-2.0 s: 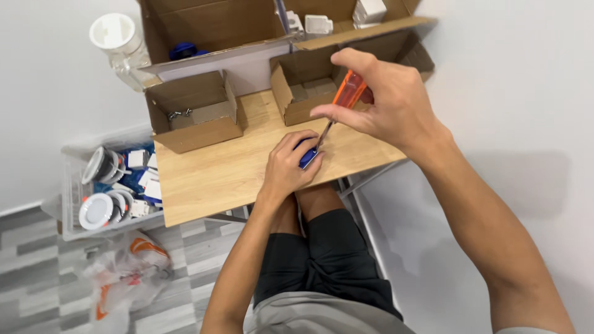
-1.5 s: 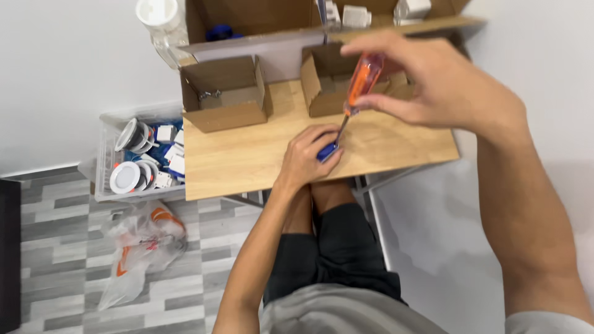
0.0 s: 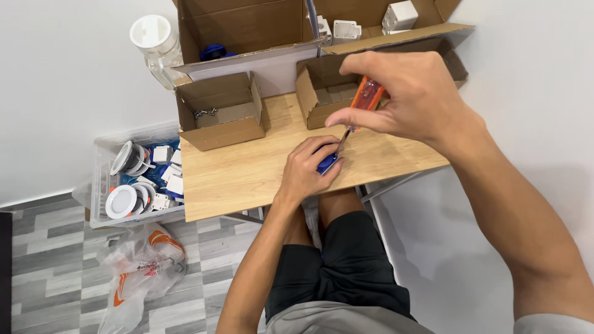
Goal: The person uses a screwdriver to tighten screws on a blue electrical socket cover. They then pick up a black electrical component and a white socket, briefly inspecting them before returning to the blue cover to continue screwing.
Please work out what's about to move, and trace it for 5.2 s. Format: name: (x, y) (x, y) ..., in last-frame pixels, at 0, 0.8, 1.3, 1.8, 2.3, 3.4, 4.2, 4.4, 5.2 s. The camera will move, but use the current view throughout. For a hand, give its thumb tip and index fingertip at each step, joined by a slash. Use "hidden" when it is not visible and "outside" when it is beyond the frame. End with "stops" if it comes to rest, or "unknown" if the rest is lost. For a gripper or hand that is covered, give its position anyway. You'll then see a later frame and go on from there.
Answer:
orange-handled screwdriver: (360, 107) (359, 108) (354, 109) (360, 108) (351, 108) (395, 71) (262, 84) (253, 86) (324, 104)
white socket with blue cover: (326, 164) (327, 164) (327, 164) (327, 164) (327, 164) (330, 161) (335, 171) (338, 171) (327, 168)
small metal screw: hidden hidden hidden hidden hidden hidden hidden (202, 96) (228, 99)
right hand: (326, 123)/(349, 73) (339, 118)/(340, 69) (339, 114)/(331, 82) (349, 125)/(341, 73) (341, 111)/(334, 73) (389, 76)/(426, 19) (264, 91)/(276, 75) (262, 94)/(267, 76) (333, 110)/(357, 96)

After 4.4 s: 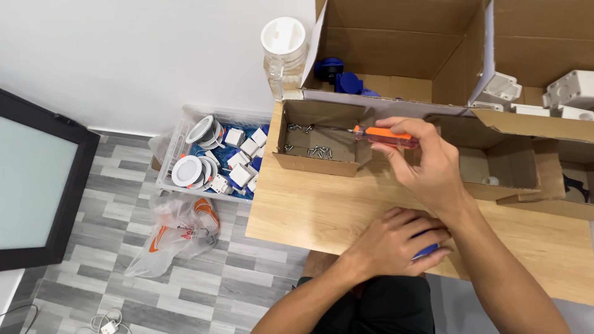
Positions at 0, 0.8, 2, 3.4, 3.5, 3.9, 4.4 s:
orange-handled screwdriver: (373, 134) (454, 186) (461, 316) outside outside outside (374, 324)
white socket with blue cover: (424, 250) (417, 247) (413, 242) stops
small metal screw: (312, 126) (338, 137) (348, 266) (340, 281) (342, 287) (357, 315) hidden
left hand: (448, 243)/(447, 234) (449, 269)/(440, 237) (348, 274)/(350, 264) (332, 277)/(328, 273) (334, 281)/(329, 278) (357, 316)/(354, 288) outside/(367, 303)
right hand: (378, 144)/(396, 130) (462, 198)/(510, 199) outside/(511, 332) outside outside outside outside/(383, 305)

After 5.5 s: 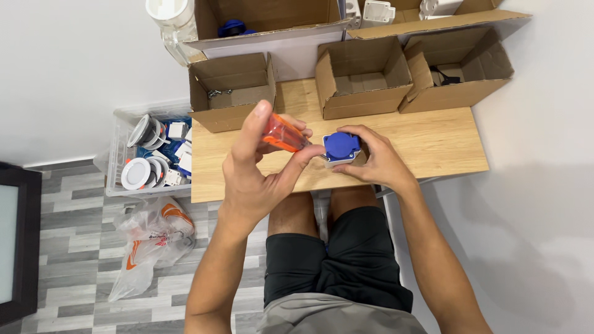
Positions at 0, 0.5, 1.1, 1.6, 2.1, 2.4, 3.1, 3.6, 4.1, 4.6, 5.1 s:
orange-handled screwdriver: (288, 136) (309, 130) (303, 119) (320, 115) (315, 109) (326, 113) (323, 110) (340, 121) (338, 134) (338, 102) (340, 139)
left hand: (319, 152)/(264, 109) (336, 142)/(302, 95) (333, 97)/(290, 80) (283, 105)/(321, 120) (332, 75)/(302, 76) (306, 103)/(312, 116) (340, 95)/(314, 85) (330, 143)/(349, 128) (344, 102)/(341, 110) (378, 118)/(358, 83) (353, 103)/(341, 119)

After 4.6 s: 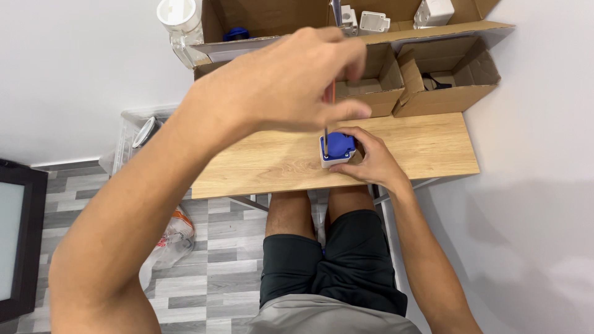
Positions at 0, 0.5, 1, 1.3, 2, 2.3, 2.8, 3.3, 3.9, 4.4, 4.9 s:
orange-handled screwdriver: (329, 100) (331, 134) (326, 102) (333, 108) (326, 116) (332, 119) (326, 120) (329, 120) (326, 128) (327, 100) (333, 118)
left hand: (366, 115)/(348, 83) (342, 100)/(332, 115) (357, 105)/(326, 74) (356, 95)/(327, 79) (368, 84)/(339, 55) (322, 104)/(330, 107) (357, 88)/(327, 68) (306, 114)/(333, 126) (322, 108)/(328, 109) (360, 123)/(330, 73) (316, 117)/(329, 122)

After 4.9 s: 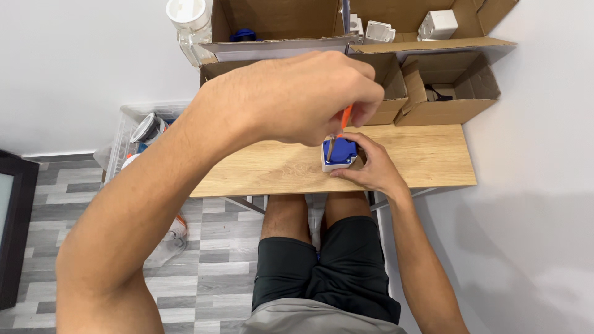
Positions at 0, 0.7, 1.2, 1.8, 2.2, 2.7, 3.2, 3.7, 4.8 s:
orange-handled screwdriver: (343, 122) (348, 109) (356, 118) (342, 109) (352, 115) (341, 103) (324, 108) (197, 138) (191, 98)
left hand: (325, 120)/(338, 126) (355, 113)/(359, 93) (356, 70)/(380, 128) (330, 92)/(363, 105) (351, 122)/(362, 105) (324, 88)/(359, 109) (304, 95)/(344, 109) (190, 133)/(138, 66) (189, 103)/(162, 81)

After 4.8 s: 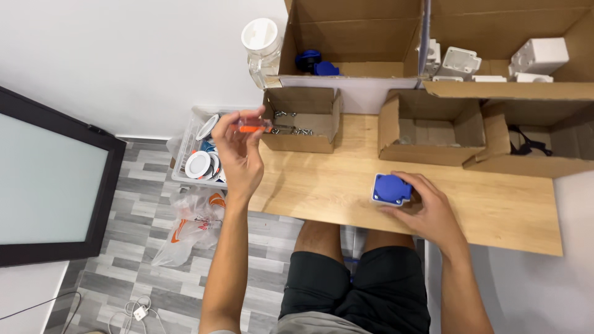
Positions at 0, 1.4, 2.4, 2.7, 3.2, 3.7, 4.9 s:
orange-handled screwdriver: (260, 125) (246, 149) (321, 197) (321, 197) (318, 198) (320, 198) (305, 198)
small metal screw: hidden (306, 109) (422, 185) (421, 184) (417, 183) (420, 184) (417, 177)
left hand: (257, 129)/(237, 110) (244, 153)/(208, 159) (308, 203)/(281, 194) (308, 203)/(281, 193) (306, 204)/(279, 196) (306, 203)/(282, 196) (298, 207)/(262, 195)
right hand: (381, 212)/(391, 174) (385, 212)/(393, 176) (418, 194)/(422, 182) (418, 192)/(420, 184) (419, 189)/(418, 183) (420, 189)/(421, 185) (404, 203)/(422, 173)

